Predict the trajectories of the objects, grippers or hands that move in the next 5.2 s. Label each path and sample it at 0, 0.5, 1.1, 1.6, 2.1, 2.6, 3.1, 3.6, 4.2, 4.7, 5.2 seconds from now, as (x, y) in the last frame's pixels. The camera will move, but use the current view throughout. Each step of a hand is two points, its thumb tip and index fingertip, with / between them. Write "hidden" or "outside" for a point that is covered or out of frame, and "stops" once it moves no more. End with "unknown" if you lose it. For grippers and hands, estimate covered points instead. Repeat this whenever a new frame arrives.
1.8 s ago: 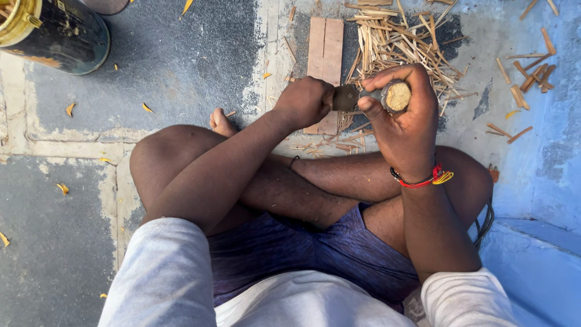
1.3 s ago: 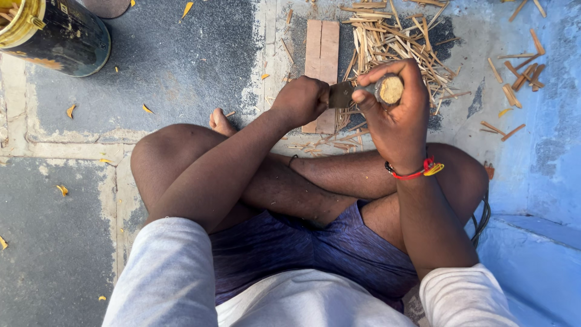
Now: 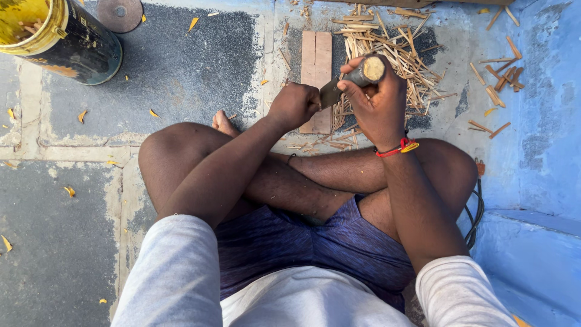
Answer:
wooden-handled knife: (351, 81) (365, 80) (351, 76) (346, 78) (348, 73) (347, 76) (349, 74) (354, 73) (343, 79) stops
small thin wood strip: hidden hidden hidden hidden (315, 106) (318, 106) (320, 109) hidden hidden (304, 81) (317, 100)
left hand: (318, 108)/(315, 106) (316, 102)/(316, 101) (316, 108)/(316, 108) (315, 106)/(316, 106) (312, 109)/(314, 109) (314, 104)/(315, 106) (315, 105)/(315, 104) (316, 105)/(315, 102) (318, 103)/(314, 101) (306, 84)/(304, 80) (310, 100)/(311, 98)
right hand: (338, 82)/(351, 65) (352, 77)/(361, 72) (338, 71)/(351, 62) (333, 75)/(345, 68) (336, 70)/(349, 61) (331, 73)/(344, 68) (335, 71)/(348, 65) (343, 69)/(355, 60) (329, 78)/(341, 73) (327, 81)/(338, 78) (328, 82)/(339, 77)

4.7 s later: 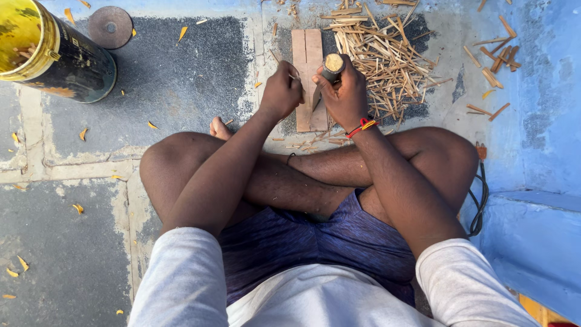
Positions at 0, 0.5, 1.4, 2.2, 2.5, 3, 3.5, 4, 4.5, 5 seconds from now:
wooden-handled knife: (328, 74) (329, 74) (328, 72) (336, 77) (336, 81) (339, 80) (342, 77) (341, 80) (339, 78) (347, 79)
small thin wood strip: (293, 77) (309, 94) (313, 101) (311, 103) (312, 103) (310, 105) (311, 103) (311, 106) (308, 103) (311, 101)
left hand: (296, 79)/(293, 75) (301, 96)/(303, 93) (309, 109)/(309, 105) (310, 106)/(310, 106) (309, 108)/(311, 105) (309, 108)/(309, 105) (309, 109)/(311, 103) (309, 110)/(309, 108) (307, 108)/(307, 108) (306, 107)/(310, 107)
right hand: (314, 74)/(325, 70) (315, 76)/(326, 70) (314, 76)/(324, 70) (323, 76)/(335, 65) (324, 80)/(336, 66) (330, 80)/(341, 65) (333, 78)/(342, 64) (332, 79)/(340, 65) (331, 78)/(341, 64) (337, 75)/(349, 62)

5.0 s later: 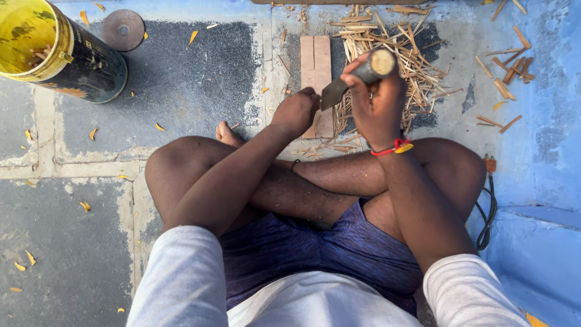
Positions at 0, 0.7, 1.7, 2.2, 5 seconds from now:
wooden-handled knife: (356, 78) (350, 72) (342, 72) (337, 74) hidden
left hand: (314, 106)/(318, 106) (310, 104)/(316, 104) (309, 106)/(309, 107) (308, 108)/(311, 107) (248, 216)/(246, 212)
right hand: (346, 74)/(358, 61) (336, 71)/(349, 57) (331, 69)/(343, 59) (326, 71)/(336, 63) (175, 146)/(175, 136)

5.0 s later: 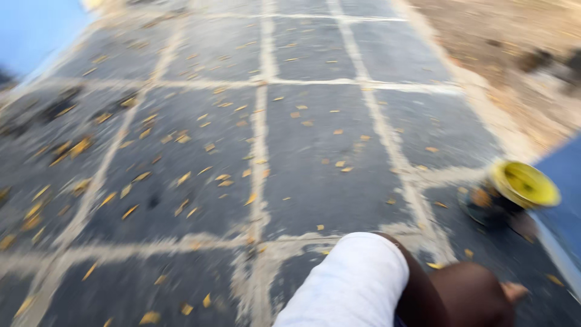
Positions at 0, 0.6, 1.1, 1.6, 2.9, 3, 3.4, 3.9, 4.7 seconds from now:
right hand: (463, 270)/(471, 270) outside outside outside outside outside outside outside outside

